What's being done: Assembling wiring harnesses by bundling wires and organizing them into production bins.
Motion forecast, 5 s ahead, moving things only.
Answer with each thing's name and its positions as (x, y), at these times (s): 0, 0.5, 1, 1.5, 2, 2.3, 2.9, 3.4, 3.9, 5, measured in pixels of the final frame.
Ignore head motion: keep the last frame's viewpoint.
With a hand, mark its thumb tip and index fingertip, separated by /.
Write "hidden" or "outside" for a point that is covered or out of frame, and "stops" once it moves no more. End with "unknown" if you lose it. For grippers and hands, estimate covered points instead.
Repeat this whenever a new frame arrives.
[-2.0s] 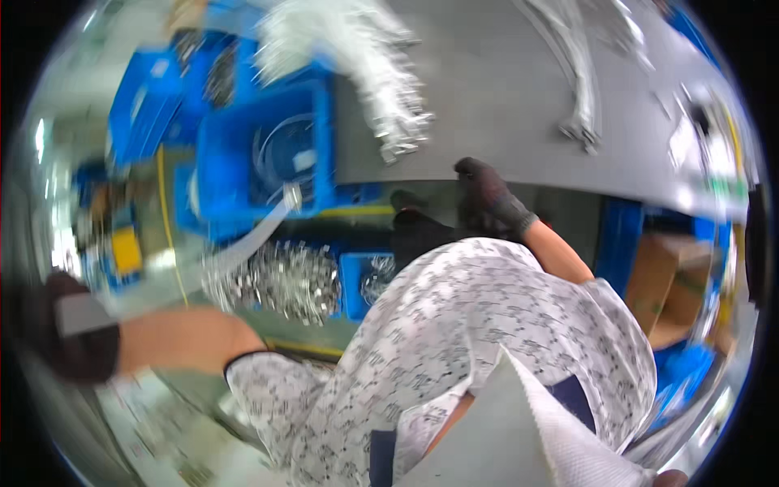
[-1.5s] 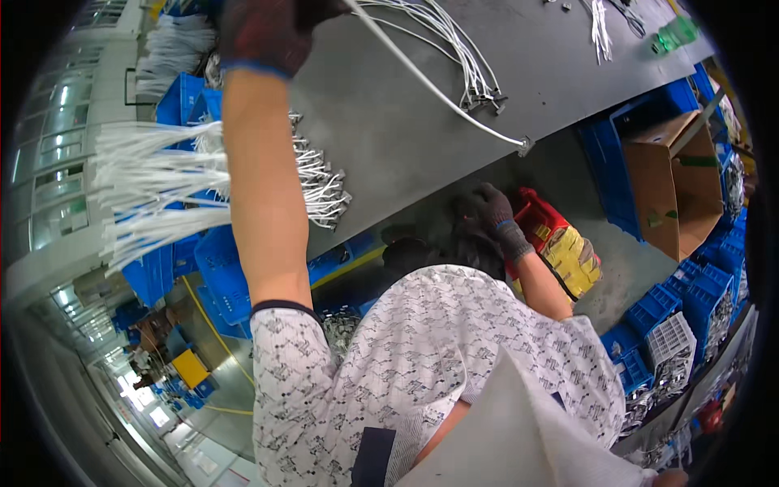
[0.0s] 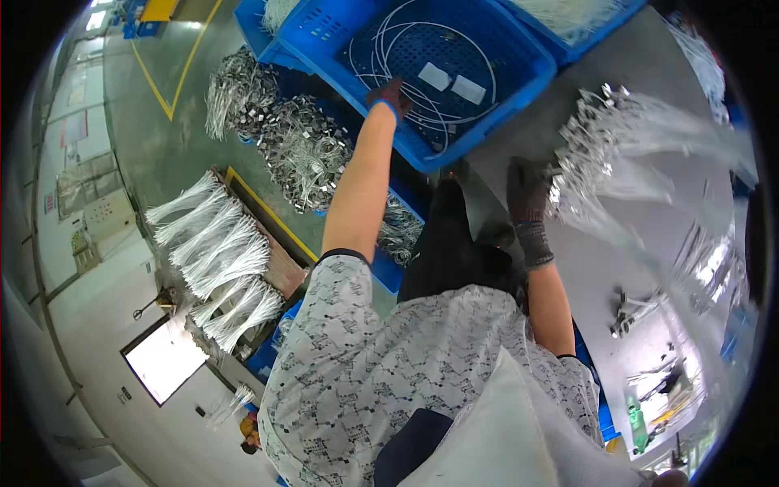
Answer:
bunch of white sleeves: (396, 83) (375, 70) (396, 51) (406, 96) (400, 81) (444, 53) (455, 58) (435, 74) (428, 80) (388, 68)
left hand: (389, 83)/(389, 86) (385, 77)/(370, 88) (408, 69)/(393, 73) (410, 109)/(402, 125) (412, 90)/(398, 96) (461, 71)/(450, 68) (469, 78)/(458, 84) (442, 88)/(431, 99) (438, 96)/(427, 105) (384, 76)/(391, 75)
right hand: (506, 169)/(506, 161) (493, 131)/(514, 118) (497, 139)/(520, 126) (495, 137)/(518, 126) (492, 133)/(513, 123) (499, 138)/(517, 128) (497, 134)/(513, 125) (497, 136)/(512, 126) (498, 132)/(512, 126) (502, 126)/(507, 124)

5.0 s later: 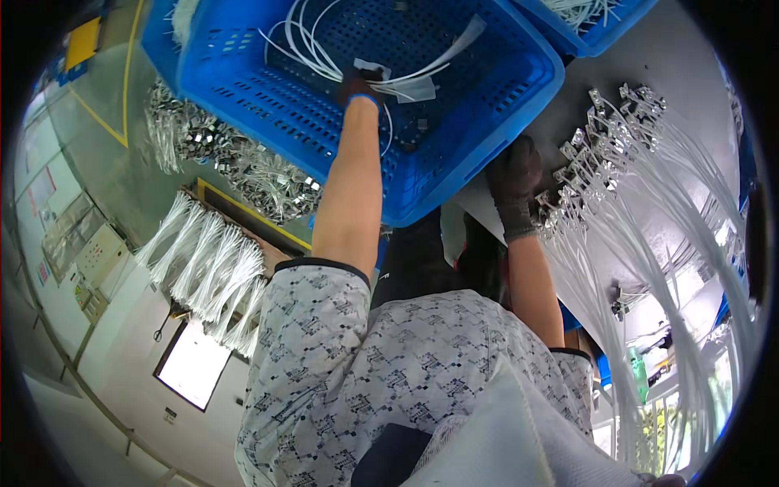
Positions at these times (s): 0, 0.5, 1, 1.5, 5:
bunch of white sleeves: (353, 80) (336, 446) outside (628, 339) (682, 235)
left hand: (352, 69)/(361, 67) (314, 485)/(334, 486) outside (621, 390)/(619, 380) (571, 282)/(574, 274)
right hand: (503, 145)/(510, 143) (496, 297)/(495, 285) (540, 352)/(544, 347) (561, 359)/(565, 352) unknown

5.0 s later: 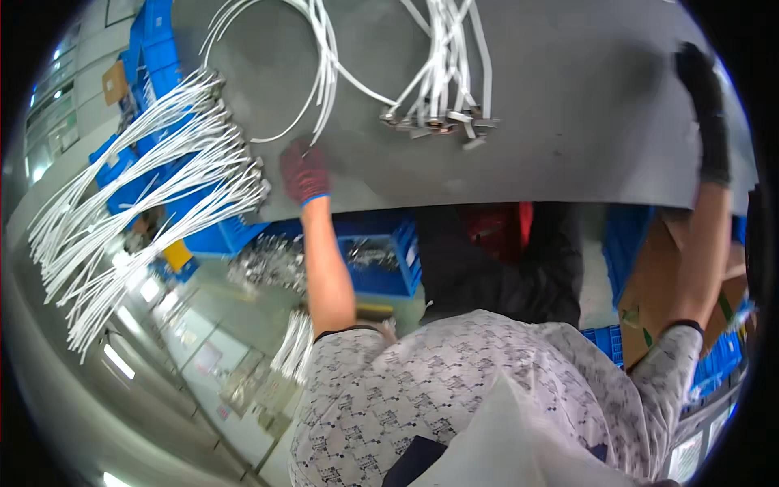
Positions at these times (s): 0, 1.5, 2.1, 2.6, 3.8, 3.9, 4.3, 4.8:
thin wire with metal connector: hidden (561, 97) (581, 166) (576, 155) outside stops
white sleeve: hidden outside (501, 24) (538, 69) outside stops
white sleeve: hidden hidden hidden hidden hidden hidden (295, 4) (284, 79)
left hand: (313, 147)/(301, 142) outside (575, 114)/(575, 114) (578, 138)/(579, 140) (302, 90)/(285, 81) (291, 98)/(279, 90) (318, 114)/(314, 112) (378, 131)/(384, 127)

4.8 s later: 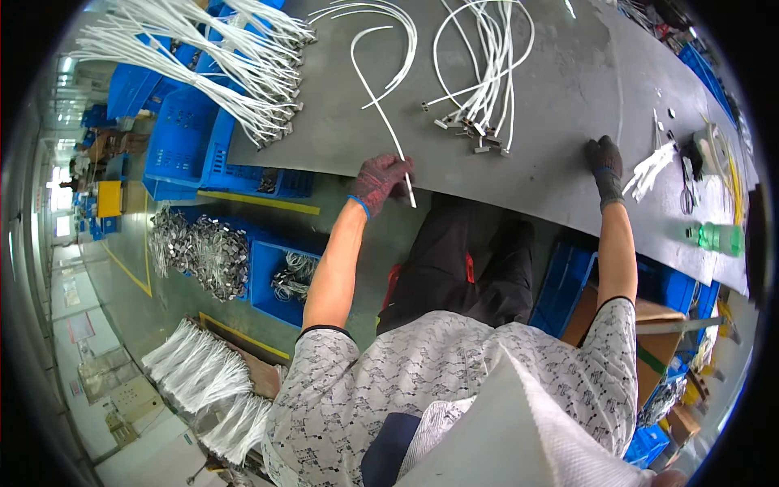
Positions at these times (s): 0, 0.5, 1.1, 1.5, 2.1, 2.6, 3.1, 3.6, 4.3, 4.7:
thin wire with metal connector: (618, 85) (568, 169) (558, 216) (527, 224) (530, 250) (546, 220) (528, 212) (532, 109) (528, 64) (528, 64)
white sleeve: (363, 83) (433, 52) (501, 55) (440, 25) (479, 55) (554, 134) (532, 165) (529, 98) (523, 56) (523, 56)
left hand: (406, 165)/(408, 166) (463, 155)/(464, 152) (536, 169)/(534, 167) (497, 77)/(494, 78) (527, 147)/(526, 147) (551, 226)/(549, 227) (534, 230)/(536, 225) (418, 103)/(409, 97) (389, 84)/(385, 88) (387, 82)/(380, 84)
right hand: (588, 140)/(597, 141) (573, 253)/(574, 248) (540, 320)/(540, 314) (535, 325)/(535, 321) (553, 336)/(552, 331) (547, 261)/(551, 253) (520, 239)/(543, 224) (551, 152)/(543, 152) (574, 149)/(579, 146) (584, 163)/(589, 159)

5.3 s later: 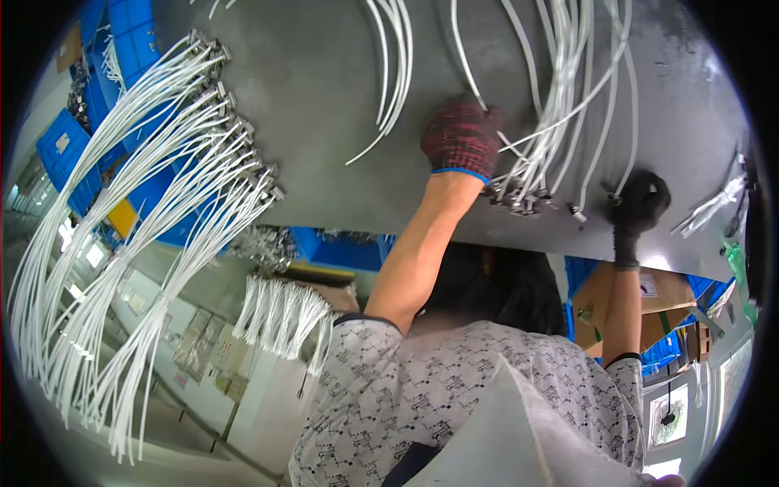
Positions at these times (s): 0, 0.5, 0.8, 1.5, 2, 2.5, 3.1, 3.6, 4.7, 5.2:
white sleeve: (455, 24) hidden outside (486, 87) stops
bundle of thin wires with connectors: hidden hidden hidden hidden hidden hidden hidden (371, 216) (360, 252) (322, 244)
left hand: (489, 116)/(472, 121) (330, 316)/(311, 316) (410, 187)/(410, 183) (420, 237)/(413, 229) (361, 292)/(363, 289) (393, 315)/(396, 313) (388, 257)/(391, 255) (389, 256)/(384, 254) (396, 245)/(394, 239) (398, 242)/(395, 238)
right hand: (642, 176)/(648, 174) (636, 174)/(642, 167) (630, 171)/(637, 161) (649, 212)/(646, 190) (448, 253)/(444, 246) (354, 209)/(351, 205) (357, 226)/(357, 221) (381, 224)/(379, 222) (359, 253)/(363, 251) (332, 247)/(332, 245)

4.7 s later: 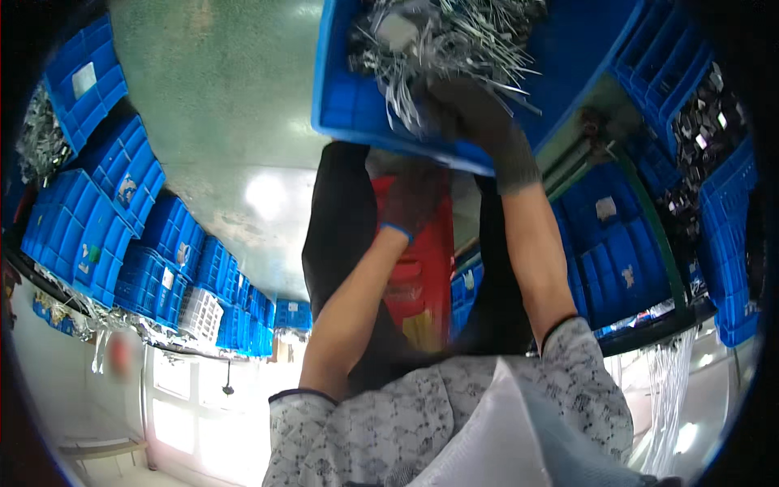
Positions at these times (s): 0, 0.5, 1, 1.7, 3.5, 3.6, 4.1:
bundle of thin wires with connectors: (420, 79) (555, 37) (540, 63) (679, 257) (532, 436) (533, 438) (565, 426)
left hand: (434, 191)/(438, 178) (431, 185)/(432, 170) (435, 145)/(424, 121) (440, 56)/(436, 48) (494, 448)/(499, 439) (494, 458)/(497, 450) (513, 455)/(539, 461)
right hand: (435, 94)/(422, 91) (546, 93)/(533, 65) (535, 129)/(532, 118) (648, 260)/(650, 234) (542, 426)/(546, 424) (548, 425)/(549, 424) (575, 410)/(564, 412)

